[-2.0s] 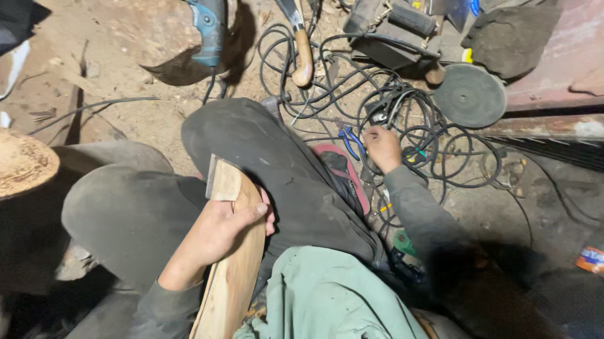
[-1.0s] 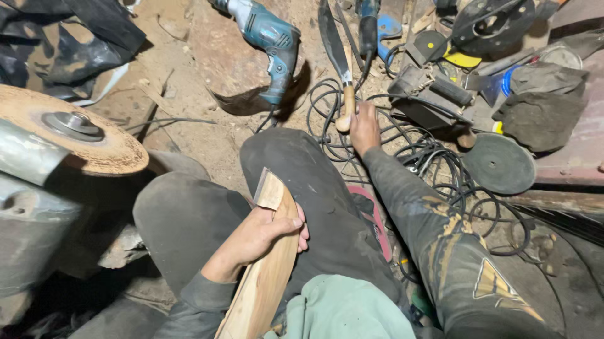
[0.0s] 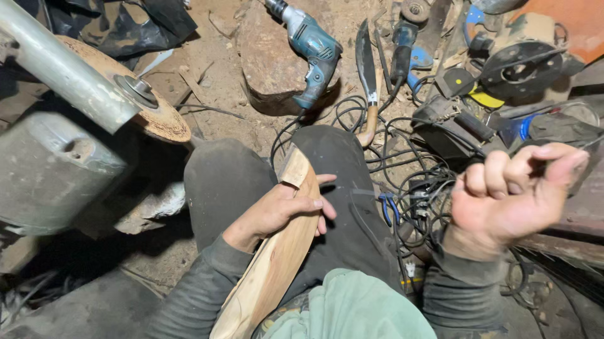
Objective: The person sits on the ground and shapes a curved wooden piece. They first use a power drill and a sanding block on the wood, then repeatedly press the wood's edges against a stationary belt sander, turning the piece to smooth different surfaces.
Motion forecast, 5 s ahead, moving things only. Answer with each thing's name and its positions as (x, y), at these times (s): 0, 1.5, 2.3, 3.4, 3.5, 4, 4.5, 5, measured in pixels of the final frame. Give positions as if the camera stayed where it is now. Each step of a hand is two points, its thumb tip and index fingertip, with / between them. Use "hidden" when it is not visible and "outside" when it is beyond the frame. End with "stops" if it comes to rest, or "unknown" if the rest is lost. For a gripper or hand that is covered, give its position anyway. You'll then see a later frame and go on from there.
curved wooden knife sheath: (281, 250) (270, 272) (273, 271) (272, 268) (267, 267) (254, 268) (252, 264) (255, 261)
thin metal wire: hidden hidden (320, 192) (324, 187) (323, 180) (314, 148) (465, 20) (446, 37)
left hand: (319, 202)/(332, 179) (320, 209)/(328, 196) (322, 211)/(330, 199) (312, 200)/(312, 184) (309, 194)/(306, 178) (305, 164)/(297, 118) (312, 142)/(299, 86) (316, 146)/(304, 91)
right hand: (583, 164)/(534, 167) (353, 212)/(342, 194) (345, 213)/(326, 189) (338, 199)/(329, 188) (338, 193)/(328, 183) (355, 180)/(327, 138) (372, 174)/(325, 113) (365, 160)/(332, 118)

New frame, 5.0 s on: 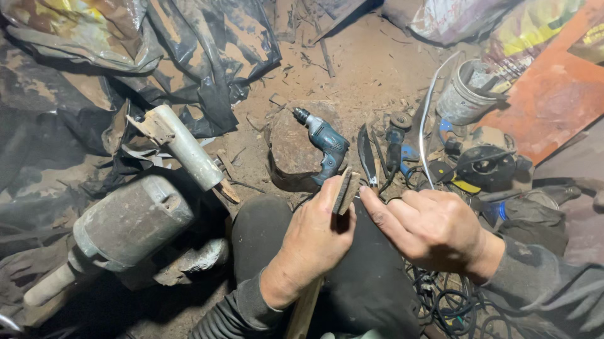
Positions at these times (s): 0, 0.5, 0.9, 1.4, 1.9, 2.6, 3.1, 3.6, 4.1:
curved wooden knife sheath: (312, 285) (328, 267) (327, 267) (329, 272) (332, 275) (336, 282) (337, 278) (303, 255) (321, 255)
thin metal wire: (423, 155) (406, 159) (391, 200) (374, 247) (359, 288) hidden hidden (354, 198) (376, 255)
left hand: (353, 208)/(347, 176) (351, 223)/(338, 186) (353, 232)/(337, 189) (353, 235)/(337, 189) (359, 235)/(342, 193) (362, 239)/(347, 200) (362, 242)/(346, 198) (330, 199)/(330, 181) (341, 197)/(346, 194)
right hand: (386, 216)/(367, 191) (391, 219)/(371, 197) (396, 222)/(382, 201) (391, 218)/(385, 221) (393, 220)/(386, 224) (394, 219)/(388, 229) (397, 221)/(382, 219) (431, 223)/(419, 194) (389, 278)/(402, 268)

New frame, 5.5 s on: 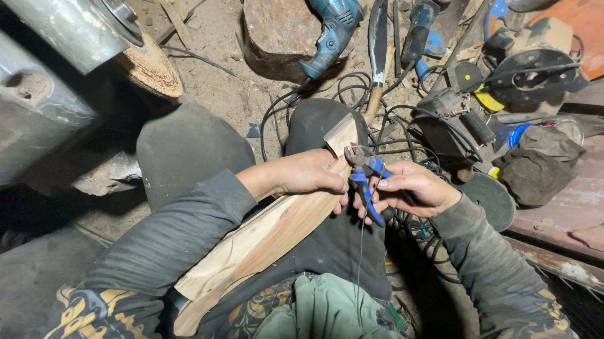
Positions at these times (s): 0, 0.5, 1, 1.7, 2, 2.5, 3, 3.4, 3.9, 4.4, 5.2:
curved wooden knife sheath: (274, 226) (274, 229) (280, 222) (316, 217) (298, 230) (306, 240) (307, 217) stops
thin metal wire: (362, 231) (362, 221) (398, 218) hidden hidden hidden hidden hidden hidden hidden hidden
blue-handled cutting pliers: (365, 179) (363, 179) (400, 180) (486, 262) (470, 262) (444, 261) stops
left hand: (344, 189)/(350, 191) (341, 189)/(345, 190) (342, 185)/(342, 189) (359, 163)/(352, 171) (343, 169)/(305, 160) (326, 178)/(278, 175) (339, 163)/(308, 163) (377, 174)/(352, 170) (327, 152)/(313, 150) (312, 151)/(300, 150) (354, 154)/(338, 153)
right hand: (382, 182)/(366, 191) (384, 177)/(360, 183) (429, 162)/(393, 182) (491, 245)/(476, 254) (463, 239)/(486, 253) (428, 200)/(425, 202) (416, 195)/(415, 198) (423, 195)/(427, 195) (426, 188)/(429, 190) (429, 184)/(429, 173) (420, 201)/(416, 209)

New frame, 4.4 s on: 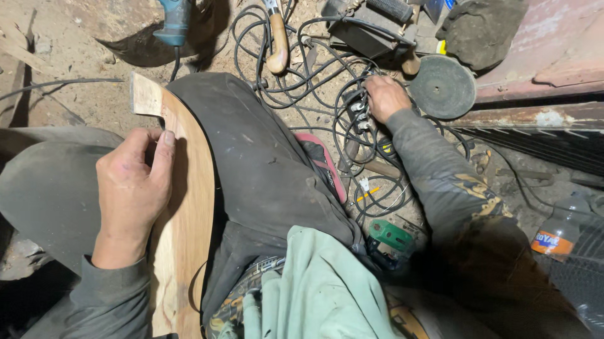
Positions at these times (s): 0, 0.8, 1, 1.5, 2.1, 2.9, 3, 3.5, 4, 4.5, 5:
curved wooden knife sheath: (184, 212) (184, 212) (184, 212) (184, 212) (184, 212) (184, 212) (184, 212) (184, 212) (170, 206) (179, 233) (178, 234)
teal power drill: (175, 13) (175, 13) (175, 13) (175, 13) (175, 13) (175, 13) (175, 13) (175, 13) outside outside outside
black power plug with cord: (362, 111) (367, 129) (371, 131) (364, 132) (360, 126) (362, 132) (362, 133) hidden hidden hidden hidden
left hand: (171, 133)/(163, 137) (207, 116)/(193, 123) (297, 94)/(282, 94) (355, 157)/(350, 153) (362, 150)/(361, 147) (346, 147)/(345, 144) (345, 146)/(345, 143) (339, 134)/(329, 129) (163, 187)/(124, 172) (189, 208)/(153, 188) (189, 208)/(151, 191)
right hand: (366, 94)/(361, 83) (367, 117)/(367, 125) (370, 115)/(364, 120) (354, 108)/(361, 122) (355, 115)/(351, 121) (353, 107)/(370, 119) (355, 109)/(366, 118) (359, 100)/(376, 88) outside outside outside

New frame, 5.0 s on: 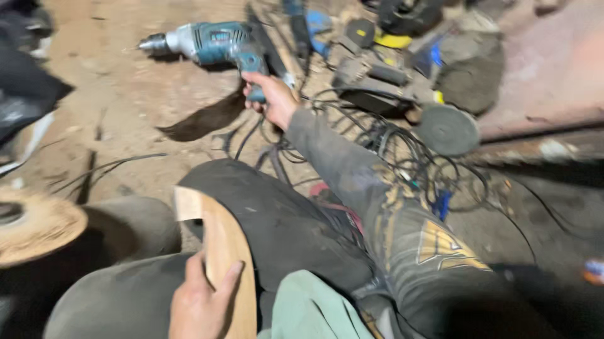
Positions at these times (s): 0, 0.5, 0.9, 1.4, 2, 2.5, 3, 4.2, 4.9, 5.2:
curved wooden knife sheath: (229, 287) (227, 266) (341, 219) (224, 224) (216, 240) (224, 230) (227, 230) (247, 207) (188, 179) (176, 189)
teal power drill: (222, 44) (482, 199) (474, 209) (473, 206) (463, 183) (463, 183) (463, 183) hidden hidden hidden
left hand: (238, 262)/(205, 249) (233, 255)/(222, 234) (380, 197)/(365, 175) (221, 185)/(214, 172) (213, 206)/(203, 196) (220, 198)/(211, 190) (228, 200)/(217, 190) (209, 166)/(216, 156) (97, 297)/(62, 285) (74, 292)/(67, 286)
right hand: (234, 65)/(236, 72) (481, 235)/(473, 237) (481, 228)/(465, 234) (470, 214)/(483, 215) (395, 148)/(384, 139) (384, 176)/(392, 169) (378, 176)/(383, 169) (206, 148)/(205, 81) (106, 134)/(94, 134) (78, 141)/(72, 140)

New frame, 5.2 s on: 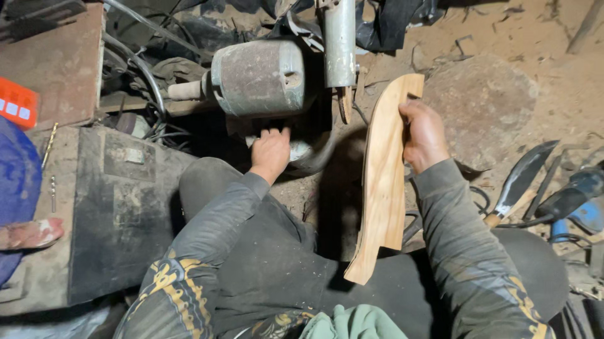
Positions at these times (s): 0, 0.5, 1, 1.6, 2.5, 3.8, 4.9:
curved wooden knife sheath: (385, 174) (391, 185) (404, 175) (459, 170) (399, 151) (417, 62) (401, 59)
left hand: (284, 139)/(285, 133) (285, 138)/(284, 135) (298, 161)/(296, 154) (387, 264)/(378, 268) (380, 192)/(388, 206) (386, 146)/(388, 164) (377, 120)/(382, 137)
right hand: (401, 103)/(399, 99) (412, 105)/(403, 93) (440, 93)/(428, 83) (481, 104)/(464, 109) (426, 82)/(404, 86) (422, 54)/(421, 44) (410, 49)/(406, 48)

